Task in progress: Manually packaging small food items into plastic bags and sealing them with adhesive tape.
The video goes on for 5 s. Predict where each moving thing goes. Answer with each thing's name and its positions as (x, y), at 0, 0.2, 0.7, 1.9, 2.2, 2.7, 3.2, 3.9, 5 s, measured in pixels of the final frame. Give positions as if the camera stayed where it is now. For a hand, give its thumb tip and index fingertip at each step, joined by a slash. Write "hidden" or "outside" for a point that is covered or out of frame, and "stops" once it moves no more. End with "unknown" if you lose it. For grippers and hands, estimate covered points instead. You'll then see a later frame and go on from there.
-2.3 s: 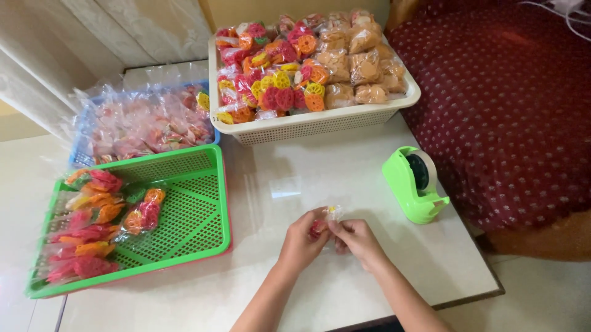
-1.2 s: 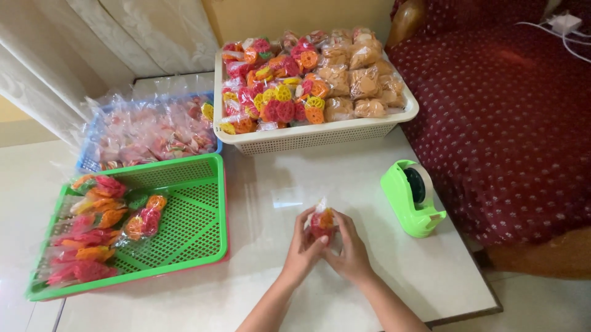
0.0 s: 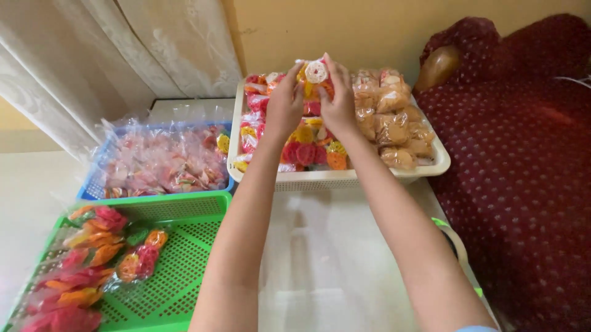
clear bag of colorful wheel crackers with a white one: (314, 78) (306, 101) (299, 103) (308, 106) stops
clear bag of colorful wheel crackers with a green one: (140, 257) (140, 257) (140, 257) (168, 236) (301, 276) (317, 304) (327, 311) (325, 298) (329, 302)
left hand: (303, 86)/(304, 62) (298, 106)/(300, 93) (296, 118)/(295, 102) (157, 223)/(159, 213) (289, 264)/(292, 249) outside/(323, 274) (339, 320)/(344, 313) (327, 292)/(330, 279) (323, 289)/(328, 286)
right hand: (320, 87)/(325, 54) (311, 105)/(309, 80) (304, 115)/(309, 88) (171, 237)/(167, 227) (299, 320)/(294, 283) (332, 315)/(332, 315) (315, 304)/(325, 313) (341, 274)/(340, 271) (345, 276)/(336, 283)

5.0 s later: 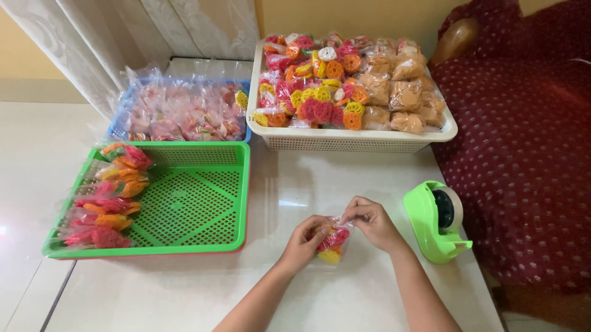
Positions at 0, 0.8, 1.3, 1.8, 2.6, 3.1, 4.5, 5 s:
clear bag of colorful wheel crackers with a green one: (332, 240) (322, 235) (319, 248) (321, 246) (329, 238) (323, 241) (322, 222) (329, 220)
left hand: (328, 228)/(333, 226) (317, 218)/(322, 219) (314, 220)/(315, 216) (316, 221)/(315, 215) (330, 230)/(321, 212) (321, 228)/(328, 218) (329, 237)/(332, 219) (332, 224)/(328, 211)
right hand: (348, 220)/(340, 223) (323, 213)/(319, 213) (319, 223)/(321, 219) (326, 223)/(321, 223) (329, 216)/(328, 212) (325, 229)/(321, 229) (337, 226)/(331, 224) (494, 224)/(490, 229)

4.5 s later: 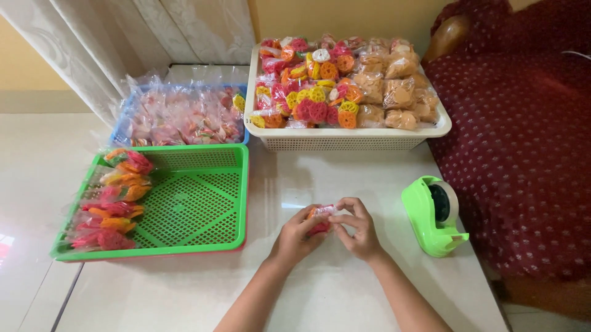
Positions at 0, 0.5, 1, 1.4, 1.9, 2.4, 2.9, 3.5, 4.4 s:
clear bag of colorful wheel crackers with a green one: (320, 219) (326, 217) (337, 224) (331, 219) (328, 218) (325, 220) (325, 220) (337, 226) (336, 227)
left hand: (328, 234)/(331, 216) (329, 220)/(326, 208) (341, 231)/(338, 216) (333, 221)/(329, 210) (327, 234)/(332, 224) (328, 234)/(333, 222) (328, 235)/(333, 223) (339, 241)/(345, 232) (339, 241)/(340, 230)
right hand: (335, 223)/(329, 220) (490, 216)/(487, 221) (456, 221)/(454, 223) (467, 243)/(463, 248) (459, 246)/(456, 248) (455, 242)/(454, 243) (447, 258)/(448, 263) (347, 238)/(346, 248) (337, 235)/(338, 242)

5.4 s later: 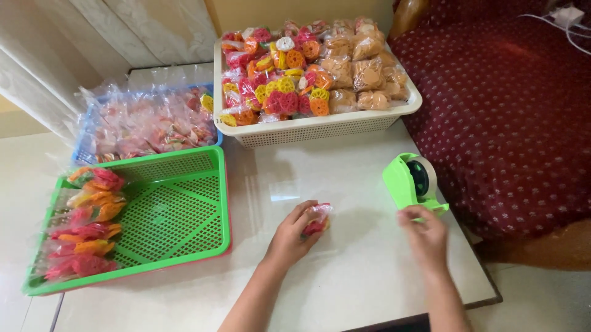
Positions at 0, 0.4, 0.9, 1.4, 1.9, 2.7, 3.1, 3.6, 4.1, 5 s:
right hand: (400, 215)/(403, 211) (432, 202)/(432, 201) (446, 222)/(441, 231) (437, 219)/(438, 222) (450, 226)/(447, 233) (332, 226)/(328, 234) (327, 223)/(327, 236) (329, 225)/(327, 235) (326, 223)/(328, 238) (320, 225)/(330, 235)

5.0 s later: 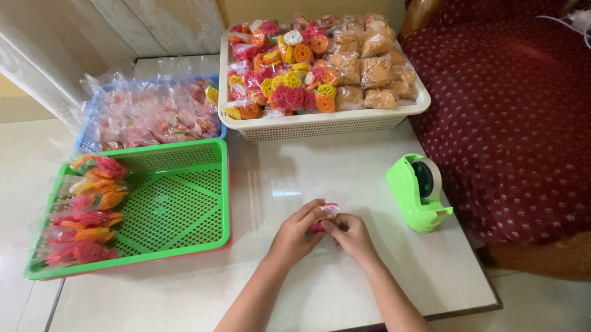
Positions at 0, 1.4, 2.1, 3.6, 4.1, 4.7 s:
clear bag of colorful wheel crackers with a green one: (324, 217) (295, 79) (252, 31) (262, 42) stops
clear bag of mostly red and orange wheel crackers: (81, 254) (81, 254) (81, 254) (83, 235) (101, 231) (196, 182)
left hand: (326, 234)/(330, 214) (292, 102)/(270, 63) (242, 43)/(243, 26) (60, 262)/(56, 260) (44, 212)/(56, 202) (150, 202)/(144, 192)
right hand: (322, 221)/(331, 232) (299, 99)/(330, 61) (259, 36)/(256, 24) (71, 264)/(72, 232) (84, 211)/(82, 218) (182, 162)/(177, 172)

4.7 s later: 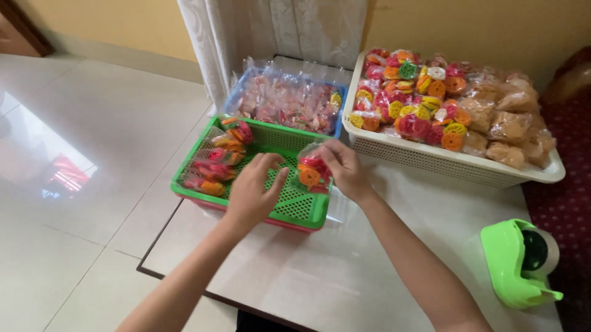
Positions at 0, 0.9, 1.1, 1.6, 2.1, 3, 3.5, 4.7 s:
clear bag of mostly red and orange wheel crackers: (314, 170) (407, 234) (404, 234) (404, 238) (405, 242) (404, 241) (411, 244) (397, 231)
left hand: (288, 171)/(283, 162) (407, 211)/(405, 212) (405, 210)/(407, 213) (397, 215)/(394, 215) (407, 222)/(400, 228) (410, 239)/(407, 218) (417, 242)/(413, 237) (396, 218)/(399, 214)
right hand: (322, 148)/(314, 155) (425, 230)/(420, 230) (419, 233)/(417, 234) (422, 231)/(417, 235) (422, 232)/(417, 237) (429, 232)/(423, 233) (423, 228)/(420, 226) (427, 213)/(431, 202)

